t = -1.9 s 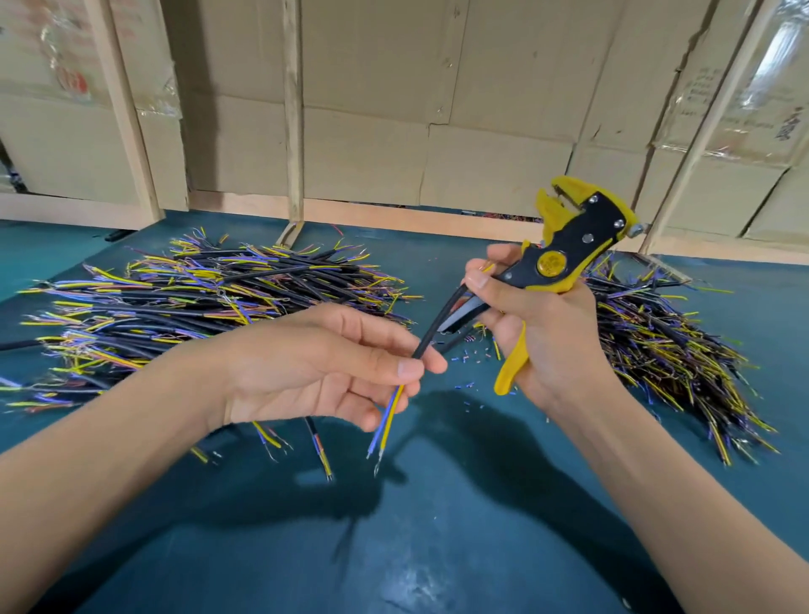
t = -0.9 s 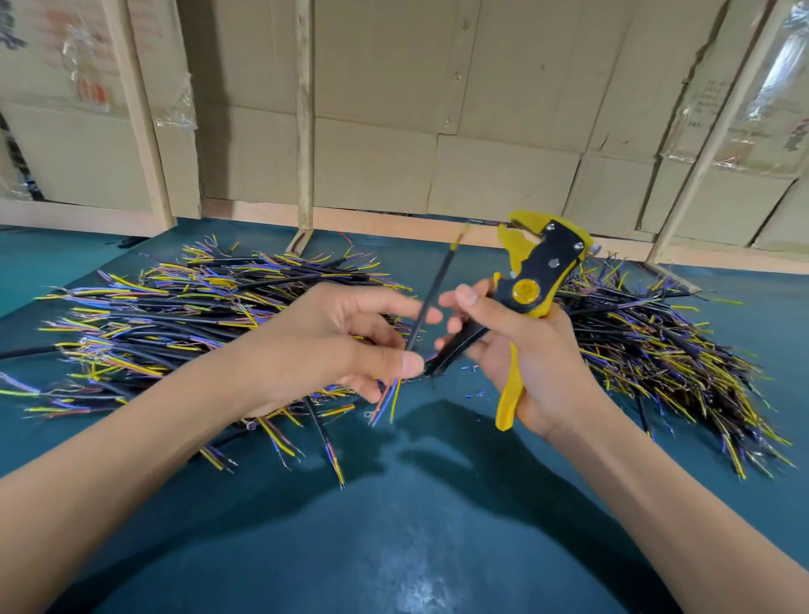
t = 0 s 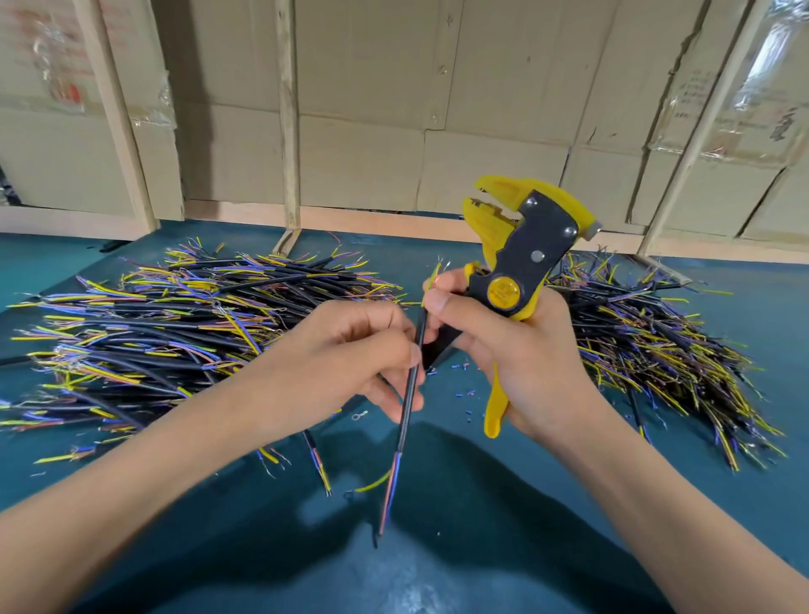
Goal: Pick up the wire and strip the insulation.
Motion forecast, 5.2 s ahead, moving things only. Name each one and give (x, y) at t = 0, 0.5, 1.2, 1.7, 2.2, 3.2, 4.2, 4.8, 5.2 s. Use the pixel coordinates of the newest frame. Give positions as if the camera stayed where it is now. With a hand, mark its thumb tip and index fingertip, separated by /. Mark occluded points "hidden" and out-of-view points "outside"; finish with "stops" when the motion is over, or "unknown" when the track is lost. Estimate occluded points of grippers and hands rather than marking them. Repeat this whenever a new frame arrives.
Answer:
yellow and black wire stripper: (503, 292) (482, 306) (514, 305) (507, 296) (469, 322) (441, 299) (421, 309) (421, 316) (434, 308)
black three-core wire: (411, 386) (377, 366) (362, 339) (352, 331) (325, 306) (325, 255) (305, 250) (301, 249) (314, 247)
left hand: (424, 356)/(417, 376) (420, 317)/(408, 347) (404, 268)/(423, 302) (404, 321)/(389, 307) (360, 266)/(366, 255) (350, 244)/(359, 227) (341, 209)/(337, 264) (340, 218)/(337, 256) (342, 215)/(349, 262)
right hand: (435, 300)/(438, 298) (434, 310)/(443, 315) (443, 284)/(438, 301) (431, 287)/(430, 302) (436, 317)/(424, 316) (404, 320)/(375, 323) (388, 338)/(360, 345) (392, 339)/(365, 345) (392, 340)/(367, 348)

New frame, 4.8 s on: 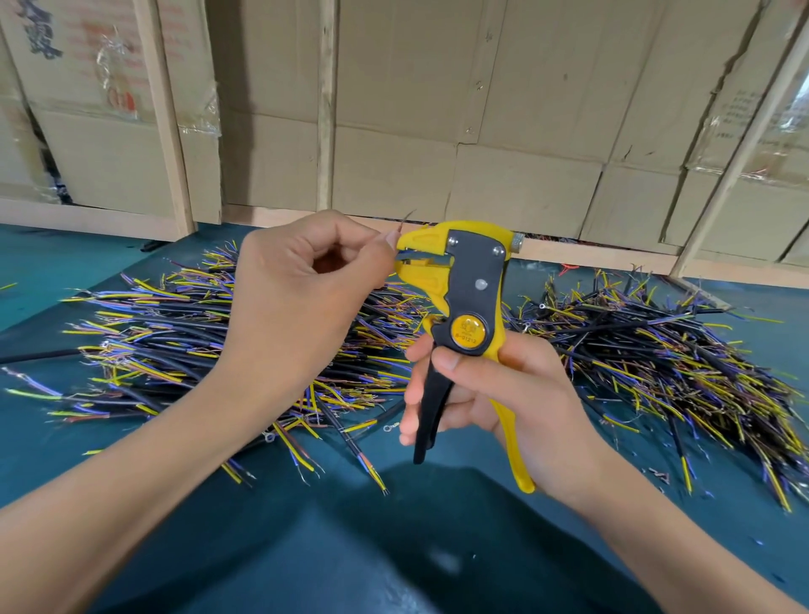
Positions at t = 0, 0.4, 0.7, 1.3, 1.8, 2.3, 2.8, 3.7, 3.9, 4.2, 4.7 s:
yellow and black wire stripper: (468, 332) (482, 324) (490, 320) (489, 329) (499, 321) (490, 326) (491, 325) (492, 333) (511, 323) (529, 309) (562, 286)
black three-core wire: (354, 260) (368, 258) (393, 255) (384, 263) (377, 273) (387, 250) (377, 244) (372, 279) (372, 281) (365, 264) (429, 317)
left hand: (392, 231)/(389, 268) (397, 228)/(400, 274) (397, 244)/(431, 247) (403, 247)/(431, 248) (392, 262)/(417, 260) (371, 256)/(403, 231) (371, 246)/(401, 220) (406, 261)/(409, 239) (411, 264)/(403, 243) (383, 261)/(393, 213) (418, 317)/(441, 258)
right hand: (438, 353)/(409, 358) (438, 354)/(412, 361) (447, 349)/(420, 359) (442, 359)/(416, 373) (459, 349)/(430, 361) (439, 361)/(424, 360) (441, 357)/(421, 359) (444, 372)/(423, 375) (467, 374)/(453, 398) (481, 304)/(448, 330) (477, 319)/(490, 301)

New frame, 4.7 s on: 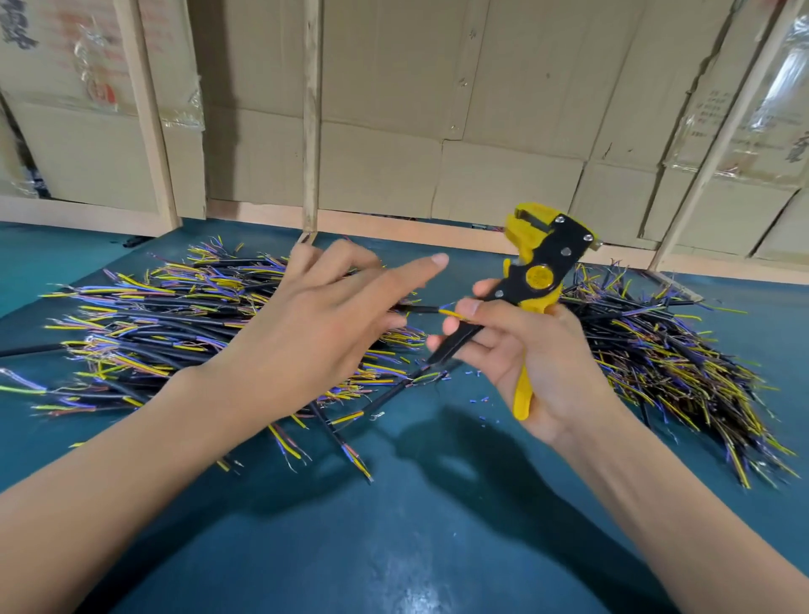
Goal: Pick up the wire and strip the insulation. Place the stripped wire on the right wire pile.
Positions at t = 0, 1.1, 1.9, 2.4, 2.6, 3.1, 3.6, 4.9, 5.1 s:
yellow and black wire stripper: (537, 279) (574, 262) (523, 286) (507, 296) (499, 299) (480, 310) (513, 290) (448, 346) (457, 341)
black three-core wire: (411, 309) (483, 365) hidden hidden hidden hidden hidden hidden hidden
black three-core wire: (387, 395) (436, 309) (385, 375) (373, 356) (365, 358) (335, 266) (364, 336) (334, 263) (334, 268)
left hand: (400, 309)/(423, 252) (407, 325)/(411, 349) (428, 308)/(431, 336) (403, 291)/(416, 307) (416, 300)/(414, 300) (363, 252)/(361, 253) (411, 288)/(404, 270) (351, 236)/(328, 215) (365, 241)/(342, 219)
right hand: (458, 311)/(470, 293) (491, 291)/(502, 282) (448, 326)/(460, 307) (437, 334)/(447, 320) (431, 337)/(438, 323) (434, 336)/(420, 355) (449, 315)/(446, 315) (399, 369)/(384, 393) (408, 361)/(390, 386)

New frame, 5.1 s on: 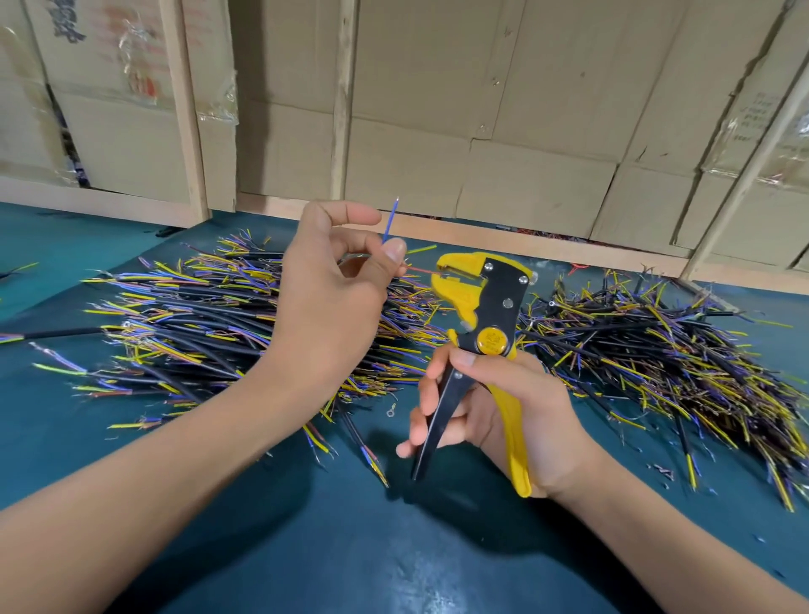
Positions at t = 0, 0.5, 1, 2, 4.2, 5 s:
yellow and black wire stripper: (492, 342) (511, 329) (511, 321) (513, 321) (690, 304) (550, 290)
black three-core wire: (373, 262) (384, 263) (391, 272) (424, 275) hidden hidden
black three-core wire: hidden hidden hidden hidden (425, 380) (391, 254)
left hand: (401, 237)/(380, 214) (405, 245)/(384, 224) (395, 267)/(396, 258) (401, 270)/(400, 272) (428, 387)/(439, 389) (349, 191)/(363, 191)
right hand: (440, 360)/(421, 384) (466, 362)/(465, 395) (466, 362)/(447, 367) (483, 368)/(470, 378) (693, 261)/(688, 281) (467, 337)/(481, 307)

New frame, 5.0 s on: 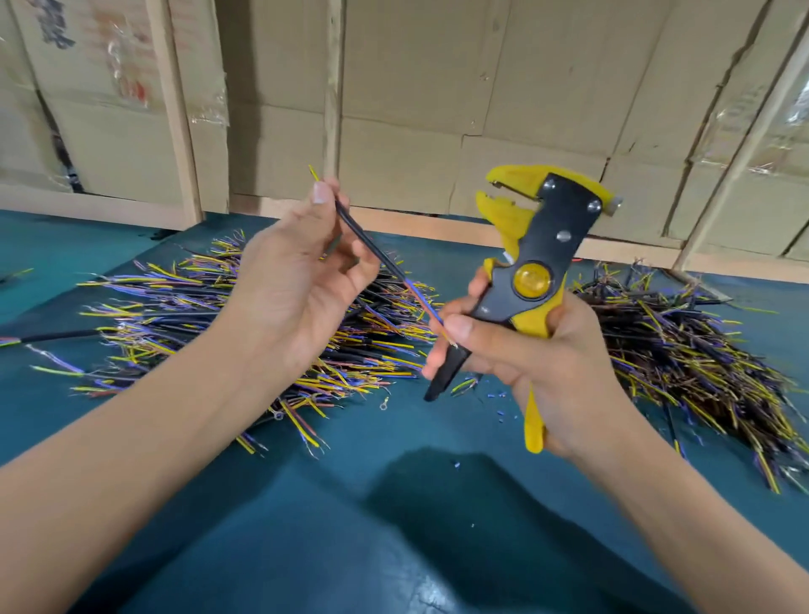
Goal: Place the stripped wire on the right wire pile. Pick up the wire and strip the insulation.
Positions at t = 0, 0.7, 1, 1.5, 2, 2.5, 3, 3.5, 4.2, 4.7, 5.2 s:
yellow and black wire stripper: (531, 281) (531, 286) (507, 302) (517, 309) (509, 310) (527, 297) (490, 310) (520, 296) (514, 297) (535, 284) (542, 281)
black three-core wire: (377, 251) (401, 252) (414, 333) (382, 257) hidden hidden hidden hidden hidden hidden hidden
black three-core wire: hidden hidden hidden hidden hidden (409, 254) (423, 303) (459, 267) (407, 218) (423, 229) (389, 232)
left hand: (334, 189)/(348, 189) (441, 299)/(447, 291) (428, 323)/(436, 313) (346, 268)/(355, 251) (373, 328)/(394, 303) (401, 248)/(409, 244) (391, 223)/(392, 191) (470, 317)/(460, 314) (430, 282)/(432, 252) (446, 310)/(456, 279) (435, 317)/(436, 293)
right hand: (452, 329)/(466, 300) (464, 312)/(471, 299) (444, 326)/(455, 319) (460, 318)/(460, 323) (457, 321)/(456, 331) (468, 308)/(476, 312) (438, 363)/(429, 345) (449, 333)/(450, 314) (451, 322)/(448, 307) (464, 316)/(469, 294) (472, 314)/(473, 296)

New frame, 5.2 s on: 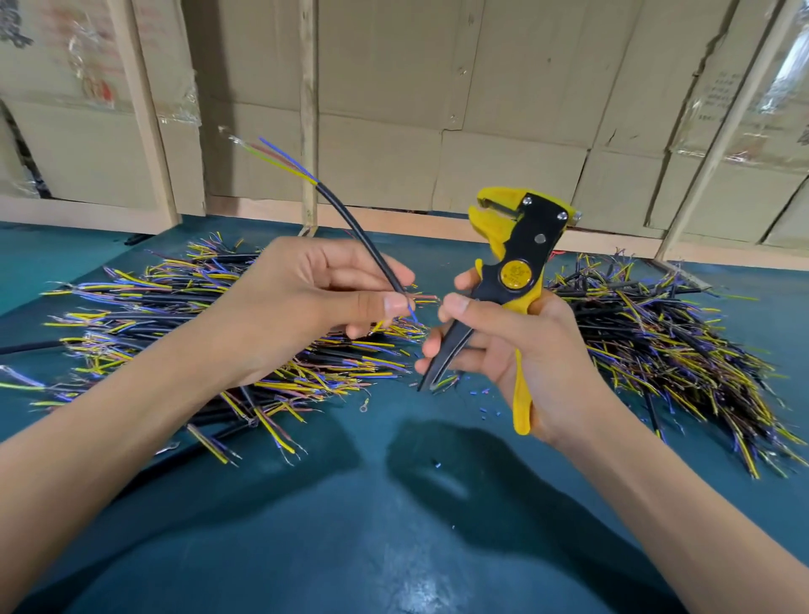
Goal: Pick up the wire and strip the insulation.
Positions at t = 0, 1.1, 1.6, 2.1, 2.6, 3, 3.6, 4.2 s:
yellow and black wire stripper: (516, 275) (479, 327) (490, 316) (458, 337) (461, 338) (471, 333) (460, 331) (534, 275)
black three-core wire: (356, 229) (336, 210) (334, 212) (298, 192) (312, 201) (319, 218) (320, 200) (453, 301)
left hand: (408, 315)/(409, 290) (391, 278)/(401, 266) (381, 294)/(388, 292) (367, 240)/(365, 243) (389, 255)/(377, 259) (395, 263)/(395, 269) (369, 231)/(367, 248) (415, 327)/(409, 329)
right hand: (446, 310)/(448, 292) (426, 363)/(415, 355) (457, 378)/(467, 388) (420, 370)/(413, 367) (415, 369)/(408, 365) (425, 376)/(425, 387) (418, 366)/(409, 383) (464, 290)/(463, 294)

